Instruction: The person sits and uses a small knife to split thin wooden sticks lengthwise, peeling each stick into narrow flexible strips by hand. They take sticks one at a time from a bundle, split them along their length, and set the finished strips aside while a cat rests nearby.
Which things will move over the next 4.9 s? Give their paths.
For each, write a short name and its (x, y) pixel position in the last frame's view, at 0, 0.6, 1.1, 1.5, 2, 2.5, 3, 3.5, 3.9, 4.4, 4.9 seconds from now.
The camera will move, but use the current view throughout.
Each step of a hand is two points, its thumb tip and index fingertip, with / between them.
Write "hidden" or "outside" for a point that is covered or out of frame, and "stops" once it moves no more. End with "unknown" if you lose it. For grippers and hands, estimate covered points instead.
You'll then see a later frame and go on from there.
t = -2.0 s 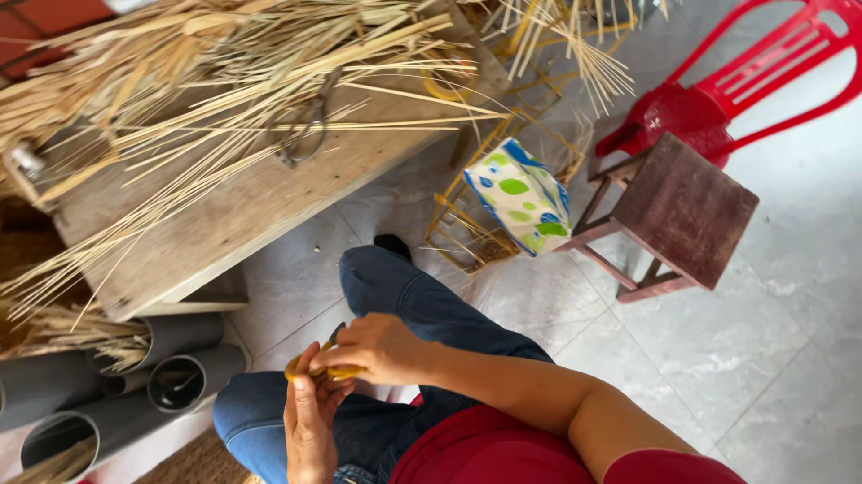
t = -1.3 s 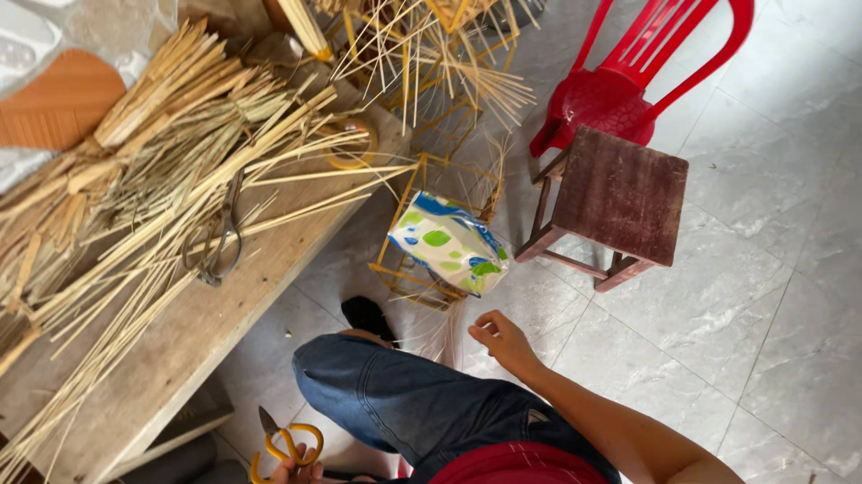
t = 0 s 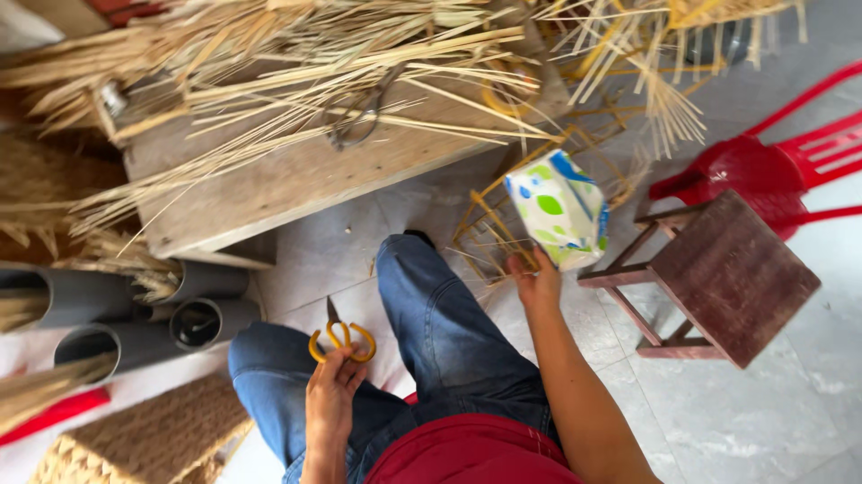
yellow-handled scissors: (338, 336) (351, 323) (333, 306) (248, 348) (238, 292) (199, 289) (199, 291) (185, 297) (194, 303) stops
small knife with a pale handle: hidden hidden hidden hidden hidden hidden hidden hidden hidden (135, 345) (347, 240)
white tissue pack with green and blue leaf print: (558, 208) (653, 200) (592, 214) (573, 222) stops
partly woven yellow wire basket frame: (519, 222) (579, 228) (550, 228) (533, 220) stops
left hand: (333, 352)/(348, 348) (345, 342)/(359, 337) (315, 333)/(331, 325) (223, 387)/(242, 375) (227, 301)/(241, 288) (127, 330)/(130, 321) (151, 311)/(158, 312) (148, 304)/(162, 310) (131, 289)/(137, 297) (137, 369)/(123, 373) (333, 318)/(313, 297)
right hand: (537, 235)/(538, 229) (641, 225)/(649, 205) (552, 257)/(555, 238) (568, 262)/(573, 250) (221, 316)/(174, 307) (163, 297)/(151, 293) (156, 298)/(150, 298) (136, 306)/(130, 293) (178, 295)/(169, 286) (215, 298)/(214, 305) (344, 238)/(329, 229)

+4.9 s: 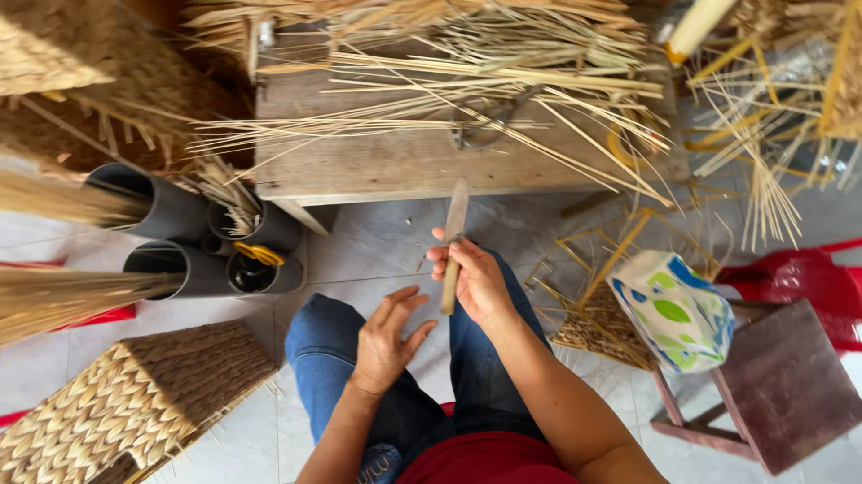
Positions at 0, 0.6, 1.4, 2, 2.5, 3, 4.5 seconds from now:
large metal scissors: (490, 117) (490, 117) (490, 117) (488, 106) (313, 229) (317, 172) (330, 166)
small knife with a pale handle: (454, 249) (526, 237) (517, 193) (515, 191) (508, 191) (493, 154) (693, 118)
small whitish roll: hidden hidden hidden hidden (464, 145) (464, 145) (663, 134)
left hand: (431, 324)/(421, 299) (416, 237)/(416, 233) (506, 139)/(500, 98) (498, 106)/(489, 105) (302, 274)/(308, 230) (322, 198)/(324, 155) (344, 192)/(336, 168)
right hand: (454, 247)/(438, 231) (531, 224)/(519, 203) (534, 168)/(505, 167) (530, 162)/(500, 164) (522, 163)/(493, 165) (474, 146)/(479, 139) (681, 127)/(689, 124)

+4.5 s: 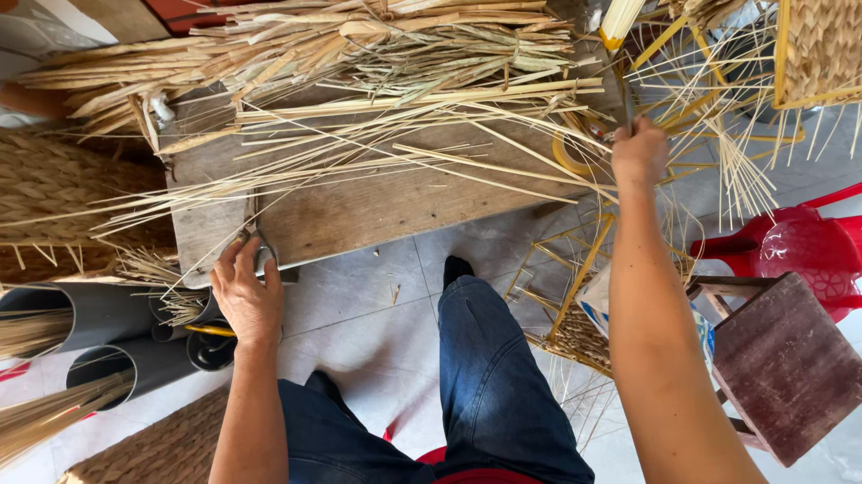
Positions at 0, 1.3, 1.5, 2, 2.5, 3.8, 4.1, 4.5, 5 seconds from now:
small knife with a pale handle: (628, 110) (417, 330) (428, 390) (553, 443) (623, 475) outside outside outside outside
thin wooden stick: hidden (374, 331) (400, 396) outside outside outside outside stops
left hand: (271, 261)/(255, 239) (353, 363)/(349, 338) (365, 401)/(372, 368) outside outside outside outside outside outside
right hand: (617, 121)/(625, 116) (415, 330)/(411, 321) (422, 393)/(422, 385) (560, 445)/(560, 438) (572, 478)/(567, 473) outside outside outside outside

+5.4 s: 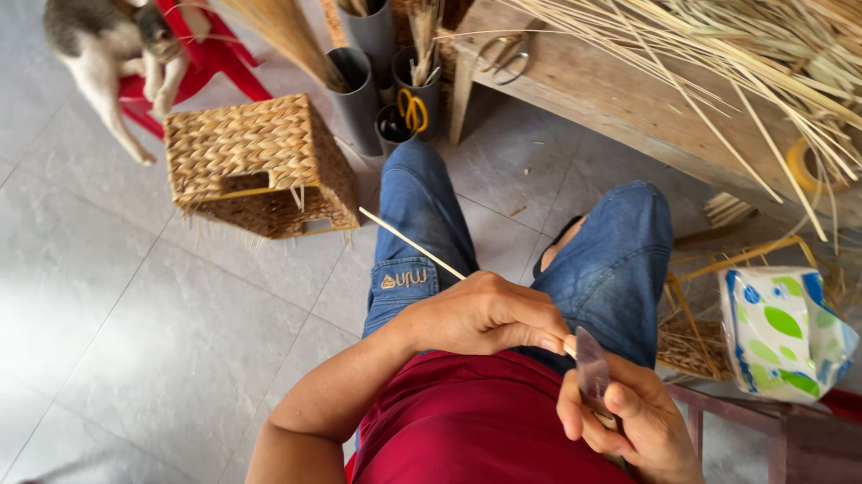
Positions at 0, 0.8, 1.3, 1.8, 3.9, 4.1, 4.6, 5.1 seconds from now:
small knife with a pale handle: (595, 383) (571, 342) (573, 325) (580, 316) (567, 256) (564, 254) (571, 258) (568, 264)
thin wooden stick: (466, 280) (419, 281) (421, 289) (421, 287) (454, 182) (452, 178) (443, 191) (435, 214)
left hand: (553, 351)/(569, 346) (525, 334)/(538, 327) (520, 333)/(536, 325) (524, 328)/(535, 329) (553, 198)/(557, 205) (548, 192)/(552, 199) (544, 208)/(553, 209) (533, 244)/(549, 238)
right hand: (628, 388)/(564, 374) (595, 342)/(554, 311) (595, 329)/(558, 289) (604, 325)/(569, 283) (588, 254)/(550, 240) (585, 252)/(547, 239) (593, 253)/(553, 242) unknown

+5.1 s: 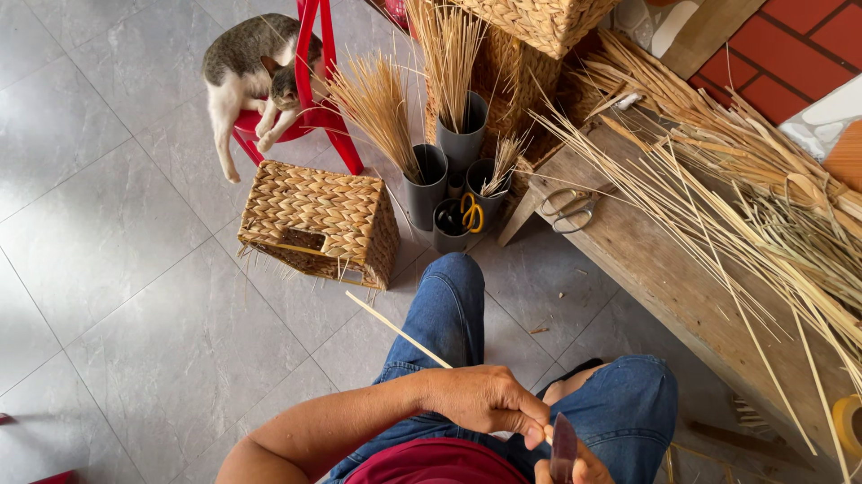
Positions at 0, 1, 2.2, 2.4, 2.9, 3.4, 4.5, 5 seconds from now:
small knife with a pale handle: (566, 448) outside outside outside outside outside outside outside
thin wooden stick: (450, 367) (425, 402) (401, 438) (391, 426) (374, 424) hidden hidden hidden
left hand: (532, 442)/(550, 442) (518, 475)/(520, 478) outside outside outside outside/(444, 482) (441, 404)/(445, 408) unknown

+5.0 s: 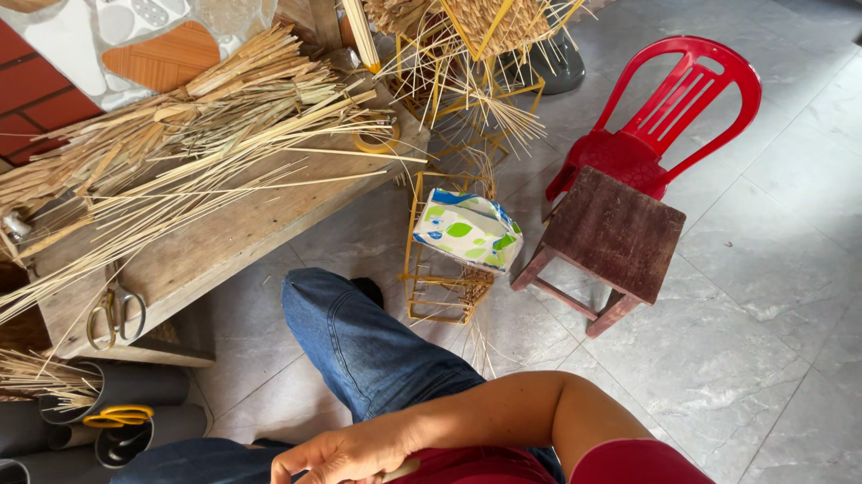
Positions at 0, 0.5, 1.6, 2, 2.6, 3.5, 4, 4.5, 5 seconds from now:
small knife with a pale handle: (393, 472) (399, 470) (304, 453) (311, 450) (309, 416) (336, 371) (317, 417) outside outside
right hand: outside (304, 483)/outside (311, 433)/(305, 459) (310, 432)/(308, 451) (306, 391)/(292, 411) (313, 350)/(300, 363) (310, 402)/(275, 406) (289, 482)/(242, 480) (292, 481)/outside

